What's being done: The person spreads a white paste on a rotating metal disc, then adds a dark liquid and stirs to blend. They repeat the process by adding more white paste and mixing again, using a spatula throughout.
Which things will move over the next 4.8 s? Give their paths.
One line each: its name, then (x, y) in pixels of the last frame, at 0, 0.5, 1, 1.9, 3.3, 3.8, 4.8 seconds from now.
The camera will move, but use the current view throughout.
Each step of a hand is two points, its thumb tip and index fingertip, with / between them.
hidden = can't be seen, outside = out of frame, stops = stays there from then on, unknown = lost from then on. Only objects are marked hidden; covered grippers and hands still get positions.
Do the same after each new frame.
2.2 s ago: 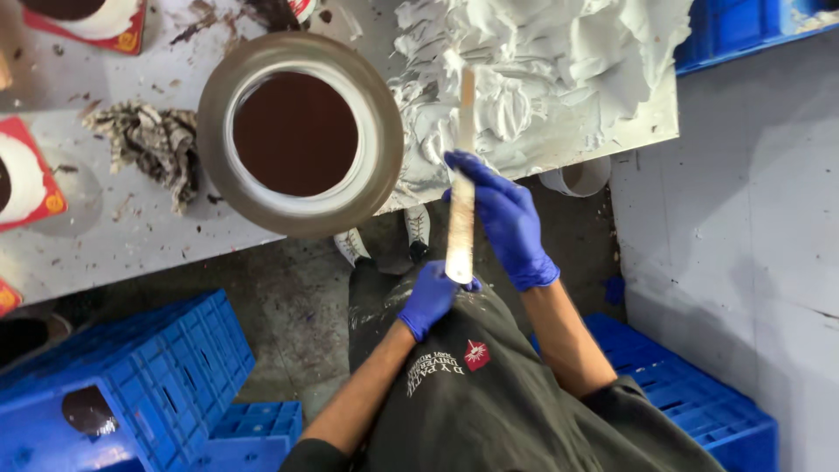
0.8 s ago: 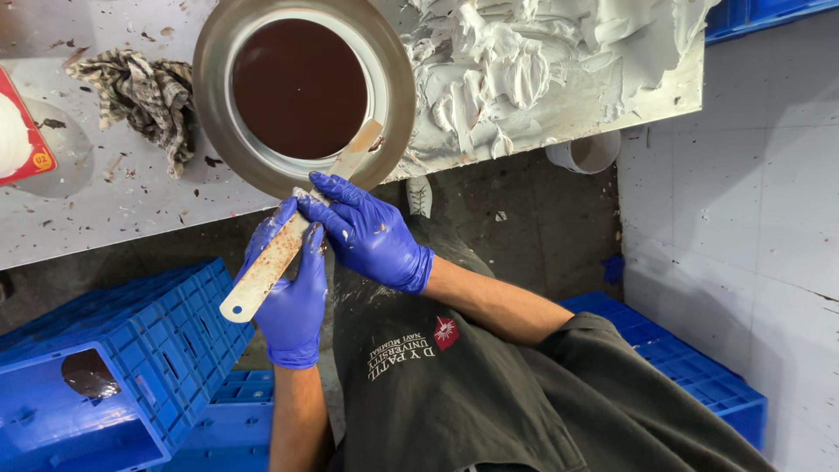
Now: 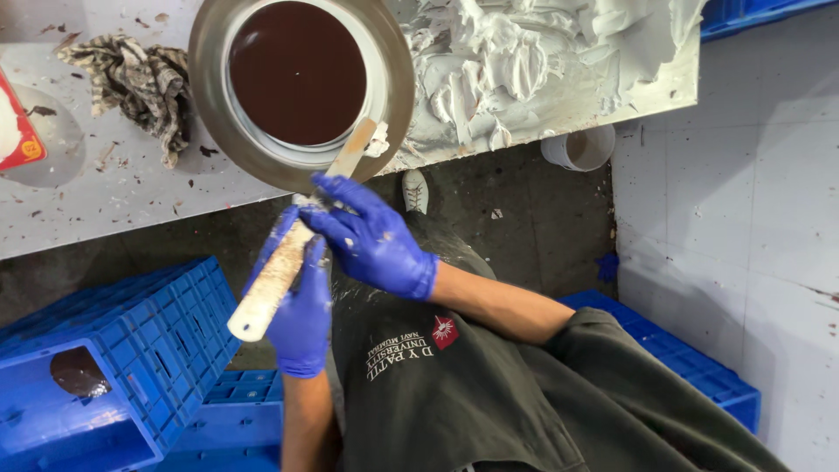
long metal spatula: (308, 226) (485, 197) (521, 136) (317, 180) (306, 213) (376, 194) (444, 131)
round metal turntable: (302, 87) (300, 83) (297, 85) (311, 72) stops
left hand: (321, 241)/(299, 215) (241, 148)/(251, 139) (232, 142)/(248, 124) (337, 185)/(313, 164) (315, 230)/(290, 214) (366, 237)/(357, 210) (435, 200)/(441, 200)
right hand: (335, 236)/(304, 208) (493, 205)/(487, 210) (519, 172)/(534, 135) (337, 194)/(322, 149) (330, 221)/(297, 194) (396, 205)/(371, 174) (463, 157)/(462, 148)

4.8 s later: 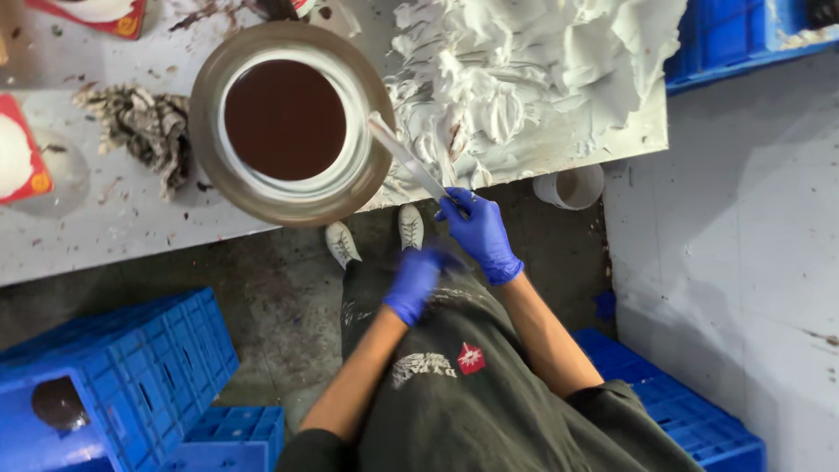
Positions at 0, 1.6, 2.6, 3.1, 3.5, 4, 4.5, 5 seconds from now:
long metal spatula: (426, 177) (295, 130) (516, 105) (452, 203) (507, 290) (479, 210) (389, 168) (377, 186)
chocolate-topped white cake: (285, 119) (285, 119) (285, 119) (285, 119) (285, 119) (285, 119) (285, 119) (264, 114)
red square cake board: hidden hidden hidden hidden outside (183, 198) (160, 183) (148, 161)
left hand: (419, 242)/(426, 242) (108, 202)/(127, 189) (178, 204)/(185, 192) outside outside (255, 203)/(248, 195) (231, 196)/(219, 187) (221, 201)/(208, 189)
right hand: (444, 202)/(444, 193) (289, 143)/(274, 130) (513, 159)/(485, 147) (448, 218)/(450, 192) (502, 304)/(509, 295) (493, 242)/(486, 247) (394, 175)/(398, 189) (385, 193)/(387, 207)

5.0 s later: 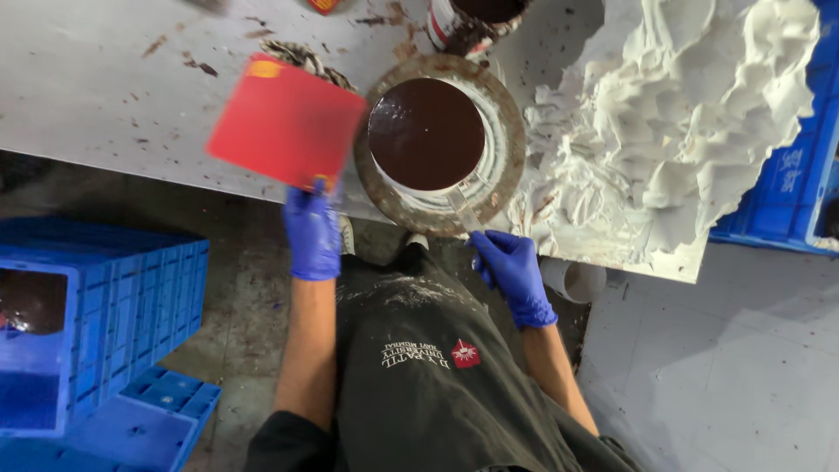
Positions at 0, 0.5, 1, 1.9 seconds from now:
long metal spatula: (469, 226) (357, 193) (447, 214) (511, 228)
chocolate-topped white cake: (426, 135) (286, 86) outside hidden
red square cake board: (286, 123) (280, 111) outside hidden
left hand: (325, 181)/(318, 166) (317, 175)/(309, 155) (223, 85)/(233, 85) (535, 346)/(541, 355)
right hand: (476, 234)/(467, 245) (363, 200)/(363, 213) (462, 248)/(454, 253) (525, 256)/(525, 254)

